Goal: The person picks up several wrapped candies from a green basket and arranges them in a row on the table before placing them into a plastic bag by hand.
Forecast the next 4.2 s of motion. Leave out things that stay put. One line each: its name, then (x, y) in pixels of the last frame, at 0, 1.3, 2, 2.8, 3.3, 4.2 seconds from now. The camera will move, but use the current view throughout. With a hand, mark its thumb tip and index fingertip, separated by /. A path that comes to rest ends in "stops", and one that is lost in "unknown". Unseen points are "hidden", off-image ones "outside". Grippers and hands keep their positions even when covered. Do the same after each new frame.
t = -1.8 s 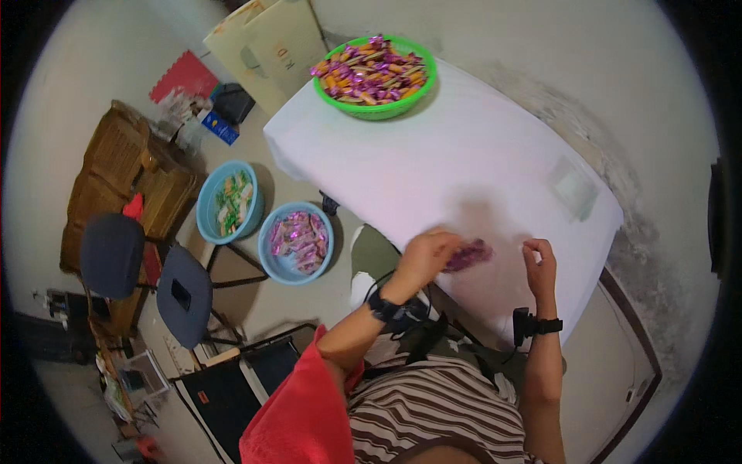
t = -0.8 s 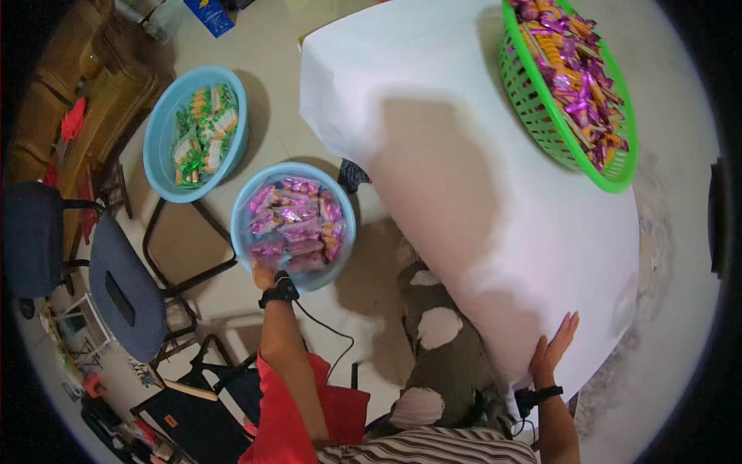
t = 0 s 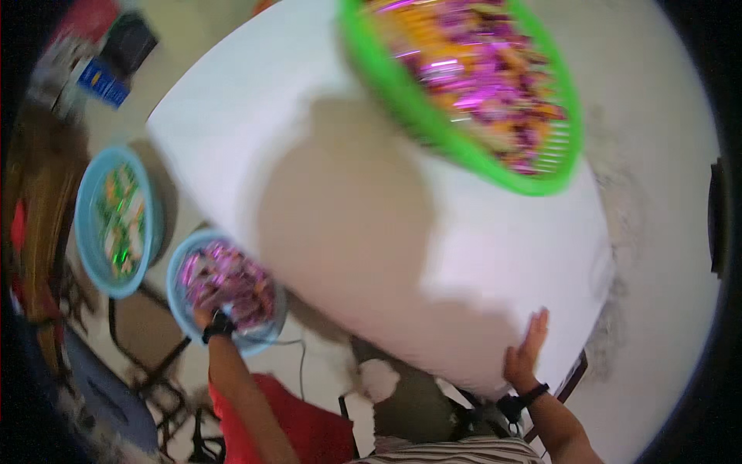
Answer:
empty clear plastic bag: (592, 271) (592, 271) (582, 262) (564, 301) (553, 290) (599, 268)
left hand: (199, 295)/(201, 287) (490, 314)/(495, 299) (485, 307)/(491, 292) (491, 308)/(496, 294) (489, 312)/(495, 296) (487, 314)/(493, 298)
right hand: (511, 346)/(535, 314) (556, 298)/(558, 292) (552, 292)/(553, 283) (530, 335)/(548, 317) (528, 312)/(528, 303) (585, 291)/(590, 283)

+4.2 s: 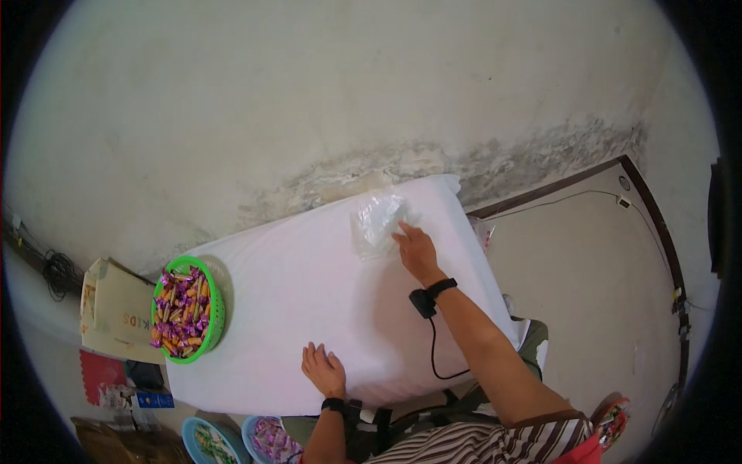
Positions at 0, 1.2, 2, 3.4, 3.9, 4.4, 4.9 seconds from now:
purple and orange wrapped candy: hidden hidden (157, 342) (355, 305) stops
purple and orange wrapped candy: hidden hidden hidden (160, 338) (153, 345) (331, 316) (327, 313)
left hand: (330, 356)/(320, 348) (339, 352)/(328, 343) (166, 351)/(156, 352) (159, 338)/(147, 341) (157, 352)/(155, 352) (275, 335)/(269, 325) (183, 355)/(173, 346)
right hand: (399, 245)/(393, 237) (369, 306)/(374, 277) (382, 308)/(383, 284) stops

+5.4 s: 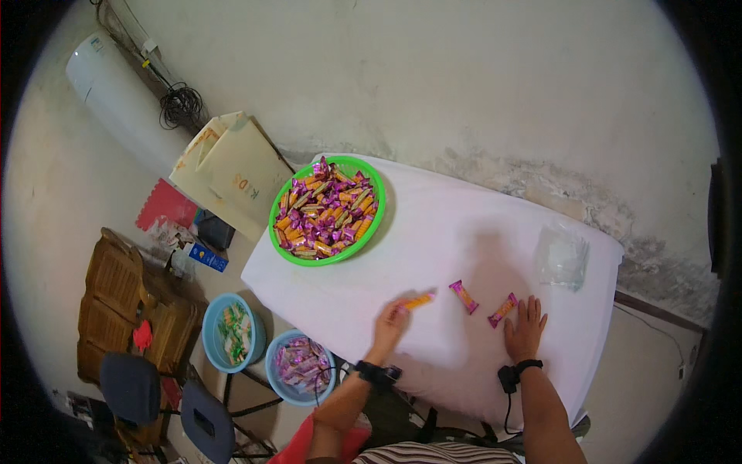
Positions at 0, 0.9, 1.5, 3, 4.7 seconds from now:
purple and orange wrapped candy: (417, 302) (473, 324) stops
purple and orange wrapped candy: hidden (287, 247) (451, 325) stops
purple and orange wrapped candy: hidden hidden hidden (301, 241) (436, 293)
left hand: (402, 310)/(404, 298) (282, 251)/(279, 249) (385, 295)/(388, 288) (313, 255)/(314, 246) (342, 282)/(341, 274)

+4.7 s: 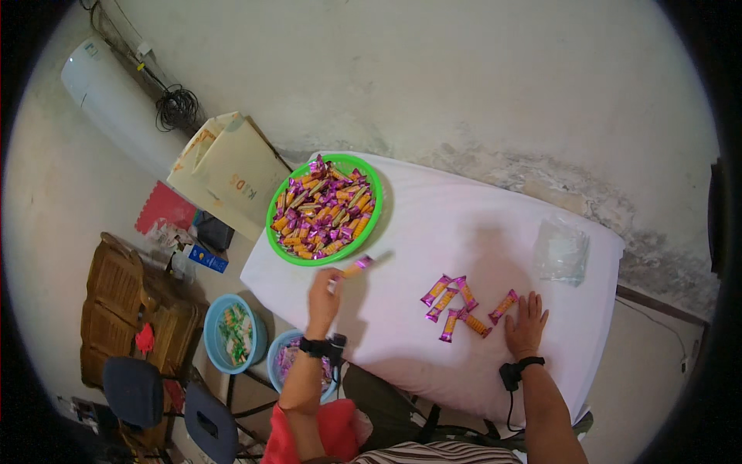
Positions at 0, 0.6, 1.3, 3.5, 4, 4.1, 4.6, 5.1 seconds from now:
purple and orange wrapped candy: (354, 269) (416, 313) stops
left hand: (340, 281)/(338, 273) (300, 252)/(298, 238) (409, 294)/(395, 271) (373, 358)/(379, 339) unknown

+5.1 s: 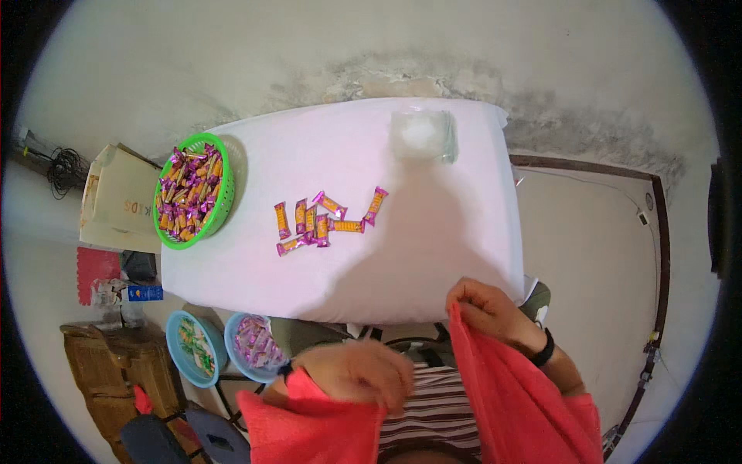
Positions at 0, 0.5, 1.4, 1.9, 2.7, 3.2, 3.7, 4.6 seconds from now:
purple and orange wrapped candy: (374, 205) (374, 205) (378, 204) (377, 201) (384, 208) (381, 210) (390, 205) (388, 205)
left hand: (382, 411)/(386, 417) (391, 365)/(401, 367) (336, 271)/(330, 260) (337, 270)/(331, 259) (339, 269)/(332, 259) (339, 269)/(333, 258) (337, 270)/(331, 258) (345, 224)/(337, 210)
right hand: (456, 309)/(447, 310) (473, 236)/(469, 234) (387, 207)/(388, 205) (388, 209)/(391, 205) (382, 222)/(396, 202) (395, 209)/(381, 194) (390, 223)/(396, 202) (391, 227)/(389, 207)

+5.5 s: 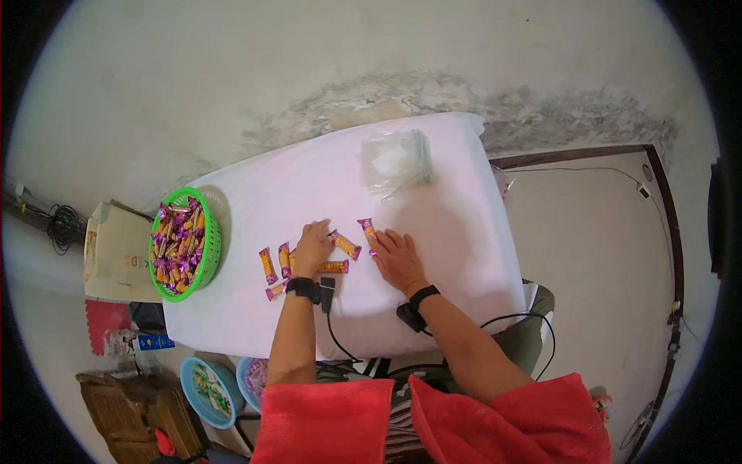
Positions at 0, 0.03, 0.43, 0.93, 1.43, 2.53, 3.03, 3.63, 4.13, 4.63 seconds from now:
purple and orange wrapped candy: (344, 245) (348, 244) (353, 241) (360, 243) stops
purple and orange wrapped candy: (333, 267) (333, 267) (333, 267) (335, 264) (339, 258) (347, 247) stops
purple and orange wrapped candy: (309, 270) (309, 270) (309, 270) (309, 270) (309, 270) (312, 266) (316, 270) (330, 285) (324, 280) (329, 288)
left hand: (330, 241)/(331, 230) (332, 240)/(331, 228) (359, 253)/(348, 231) (315, 271)/(309, 258) (353, 275)/(346, 261) (327, 281)/(314, 270) (325, 286)/(311, 276) (326, 291)/(324, 278) (321, 283)/(328, 277) (328, 290)/(329, 280)

